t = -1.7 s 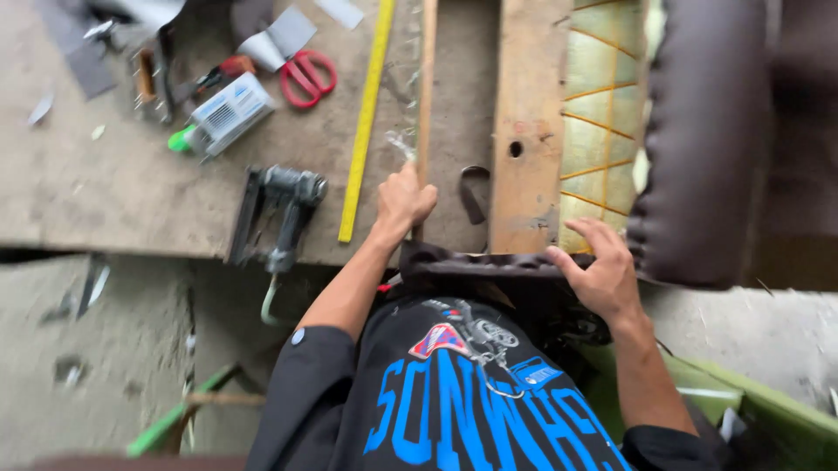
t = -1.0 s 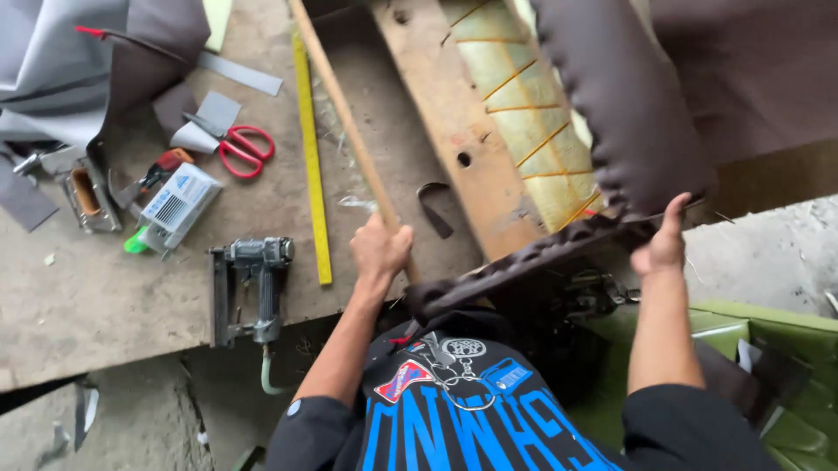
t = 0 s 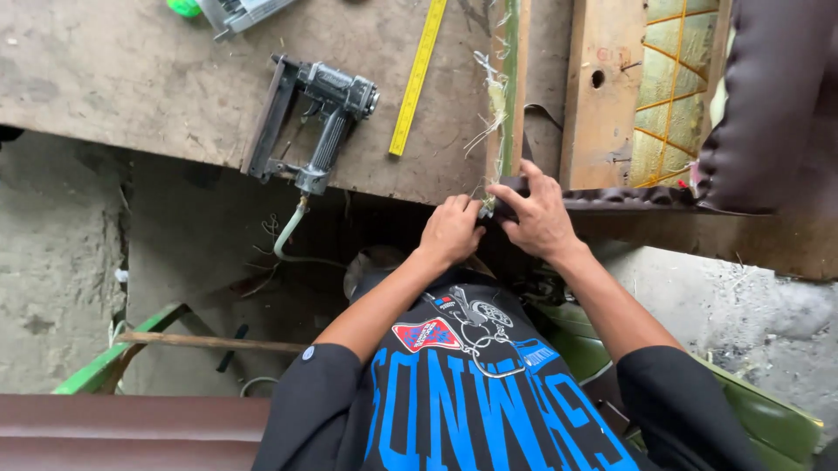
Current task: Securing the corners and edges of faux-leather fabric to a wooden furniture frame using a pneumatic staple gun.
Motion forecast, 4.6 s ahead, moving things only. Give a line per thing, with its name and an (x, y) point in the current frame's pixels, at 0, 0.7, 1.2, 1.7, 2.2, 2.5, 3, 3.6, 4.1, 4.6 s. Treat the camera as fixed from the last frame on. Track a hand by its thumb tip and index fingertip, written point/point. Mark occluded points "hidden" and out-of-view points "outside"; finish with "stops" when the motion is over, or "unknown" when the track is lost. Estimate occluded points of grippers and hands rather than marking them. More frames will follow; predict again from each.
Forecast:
wooden seat frame with brown faux-leather cover: (642, 85) (661, 60) (713, 35) outside outside outside outside outside hidden hidden
left hand: (482, 231)/(480, 205) (469, 181)/(462, 170) (559, 109)/(499, 74) outside outside outside outside outside outside outside
right hand: (499, 218)/(492, 187) (610, 211)/(664, 186) (702, 209)/(667, 212) (776, 168)/(697, 169) outside outside outside outside outside outside

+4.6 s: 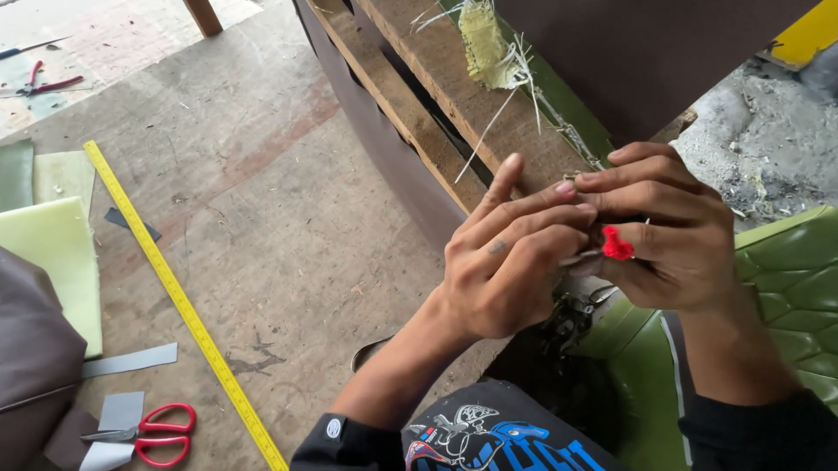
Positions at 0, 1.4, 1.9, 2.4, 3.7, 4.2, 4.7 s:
wooden seat frame with brown faux-leather cover: (465, 92) hidden (496, 181) (510, 160) (563, 57) (572, 54) (580, 37)
pneumatic staple gun: outside outside hidden hidden (534, 210) (519, 215) (524, 226)
left hand: (554, 247)/(577, 247) (277, 428)/(238, 430) unknown

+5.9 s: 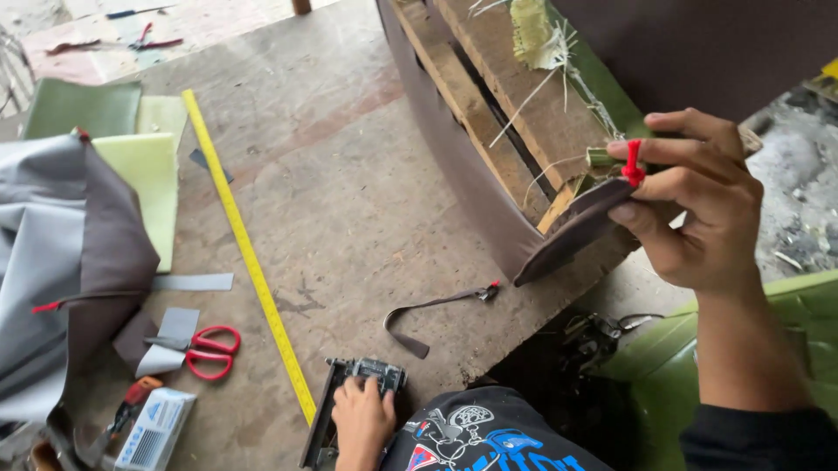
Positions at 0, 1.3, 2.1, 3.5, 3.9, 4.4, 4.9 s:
wooden seat frame with brown faux-leather cover: (524, 118) (589, 56) (578, 38) (457, 157) (379, 205) (344, 254) (356, 270)
pneumatic staple gun: (351, 403) (356, 397) (356, 397) (356, 397) (356, 397) (383, 388) (398, 432)
left hand: (392, 395)/(372, 384) (665, 195)/(703, 108) (630, 161)/(629, 161) (445, 243)/(450, 241) (368, 273)/(348, 276) (390, 444)/(356, 411) outside/(370, 443)
right hand: (613, 205)/(632, 199) (667, 181)/(669, 176) (633, 210)/(629, 187) (477, 246)/(467, 164) (383, 272)/(387, 246) (346, 375)/(340, 343) (356, 403)/(347, 379)

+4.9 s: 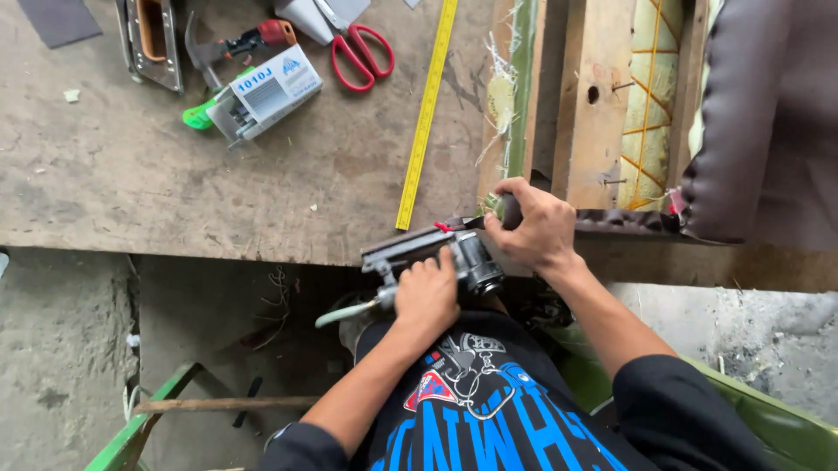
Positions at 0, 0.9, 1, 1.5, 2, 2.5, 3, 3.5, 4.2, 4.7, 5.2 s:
wooden seat frame with brown faux-leather cover: (622, 105) (575, 170) (573, 170) (571, 178) (571, 180) (568, 182) (575, 173) (581, 168) (595, 150) (623, 137) (623, 121)
pneumatic staple gun: (432, 262) (450, 291) (451, 293) (451, 294) (447, 298) (440, 304) (446, 307) (448, 300) (388, 240) (379, 198) (379, 198)
left hand: (449, 305)/(444, 257) (446, 305)/(444, 307) (449, 305)/(449, 304) (448, 311)/(445, 313) (445, 317)/(439, 322) (441, 325)/(436, 329) (447, 327)/(445, 326) (451, 318)/(450, 315) (404, 272)/(384, 252) (437, 221)/(423, 212) (477, 243)/(478, 241)
right hand: (488, 221)/(500, 196) (489, 251)/(491, 233) (489, 252)/(491, 234) (482, 241)/(490, 235) (492, 223)/(487, 231) (496, 248)/(484, 221) (496, 254)/(498, 250) (495, 243)/(498, 241) (485, 247)/(488, 239) (482, 249)/(488, 237) (477, 245)/(484, 237)

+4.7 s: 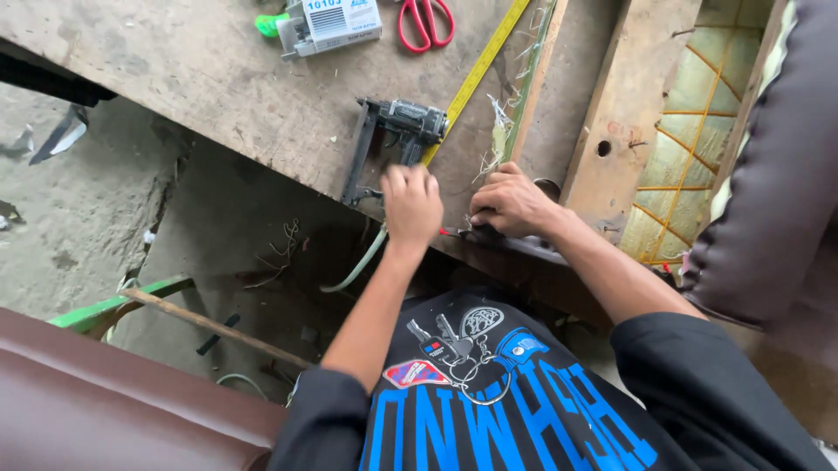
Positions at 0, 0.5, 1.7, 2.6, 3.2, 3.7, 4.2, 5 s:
wooden seat frame with brown faux-leather cover: (635, 150) (643, 143) (612, 159) (620, 166) (618, 165) (620, 160) (619, 157) (610, 159)
pneumatic staple gun: (393, 144) (393, 144) (393, 144) (403, 239) (399, 238) (404, 234) (410, 225) (327, 187)
left hand: (436, 185)/(426, 172) (469, 226)/(470, 225) (436, 187)/(405, 154) (405, 259)/(392, 265) (406, 257)/(392, 261) (410, 254)/(409, 254) (416, 244)/(411, 245) (350, 218)/(336, 180)
right hand: (467, 223)/(477, 214) (465, 220)/(474, 214) (472, 226)/(497, 228) (472, 226)/(500, 226) (482, 227)/(506, 229) (482, 219)/(509, 225) (476, 194)/(508, 222) (461, 253)/(478, 193)

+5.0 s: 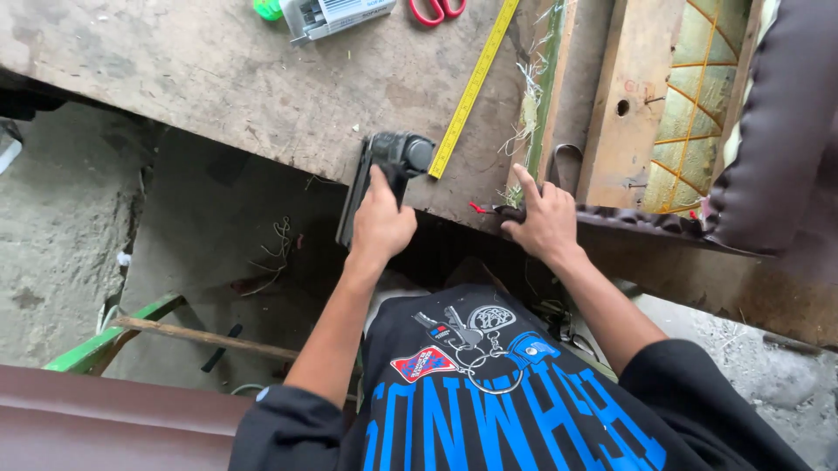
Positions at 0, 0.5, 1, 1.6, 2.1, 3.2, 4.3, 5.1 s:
wooden seat frame with brown faux-leather cover: (655, 118) (786, 98) outside outside outside outside outside outside
pneumatic staple gun: (384, 181) (422, 169) outside hidden hidden hidden hidden (373, 141)
left hand: (402, 210)/(375, 172) (487, 173)/(484, 139) outside outside outside outside outside (408, 192)/(392, 127)
right hand: (504, 230)/(519, 167) (659, 192)/(695, 135) outside outside outside outside outside outside

